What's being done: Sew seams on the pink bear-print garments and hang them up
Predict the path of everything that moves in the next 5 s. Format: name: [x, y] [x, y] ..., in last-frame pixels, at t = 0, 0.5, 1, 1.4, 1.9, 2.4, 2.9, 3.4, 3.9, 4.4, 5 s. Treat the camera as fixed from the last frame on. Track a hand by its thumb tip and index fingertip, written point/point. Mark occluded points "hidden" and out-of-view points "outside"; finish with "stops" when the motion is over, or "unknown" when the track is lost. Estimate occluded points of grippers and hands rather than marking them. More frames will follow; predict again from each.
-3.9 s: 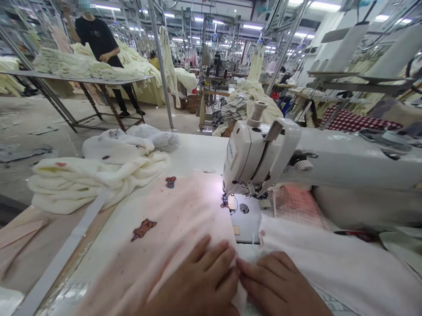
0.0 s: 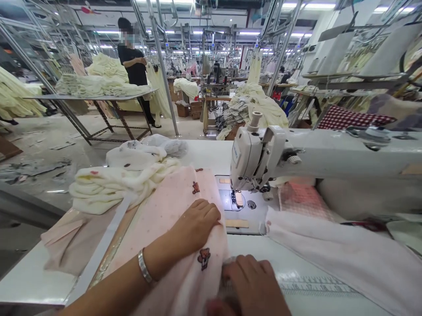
pink bear-print garment piece: [178, 237] [179, 241] [189, 250] [192, 245] [180, 235] [194, 219] [198, 219] [199, 210] [183, 216] [165, 223] [158, 231]
left hand: [215, 217]/[216, 225] [219, 226]/[223, 233] [226, 223]/[225, 229] [225, 215]/[223, 220] [224, 236]/[233, 226] [231, 216]/[236, 207] [230, 217]/[236, 216] [226, 196]/[227, 195] unknown

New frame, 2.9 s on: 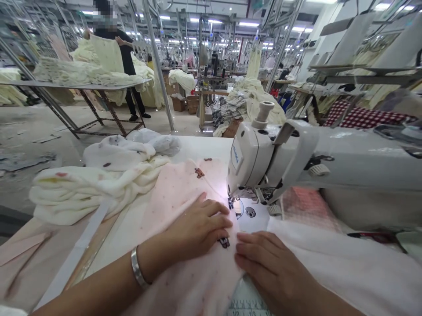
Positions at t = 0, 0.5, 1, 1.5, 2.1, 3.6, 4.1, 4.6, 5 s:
pink bear-print garment piece: [188, 233] [190, 219] [171, 228] [147, 239] [138, 248] [151, 226] [175, 240] [199, 254] [218, 263]
left hand: [227, 230]/[233, 227] [222, 202]/[223, 201] unknown
right hand: [251, 261]/[235, 260] [239, 228]/[230, 224] unknown

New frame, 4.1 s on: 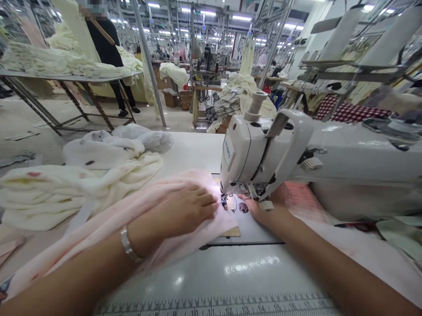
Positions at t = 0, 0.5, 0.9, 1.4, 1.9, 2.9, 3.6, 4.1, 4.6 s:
pink bear-print garment piece: [166, 240] [192, 254] [212, 261] [211, 265] [217, 259] [214, 227] outside hidden hidden
right hand: [240, 199]/[243, 198] [255, 211]/[253, 209] [234, 252]/[228, 220] [257, 214]/[244, 212] [239, 236]/[232, 209] [245, 215]/[241, 200] unknown

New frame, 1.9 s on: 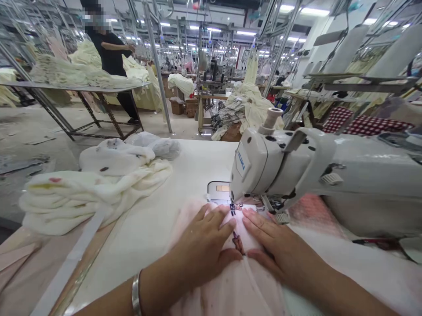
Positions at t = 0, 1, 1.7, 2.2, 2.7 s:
pink bear-print garment piece: [228, 272] [222, 237] outside hidden hidden
left hand: [242, 254]/[238, 225] [242, 233]/[227, 201] [133, 37]/[120, 3] unknown
right hand: [250, 249]/[241, 219] [254, 225]/[249, 209] unknown

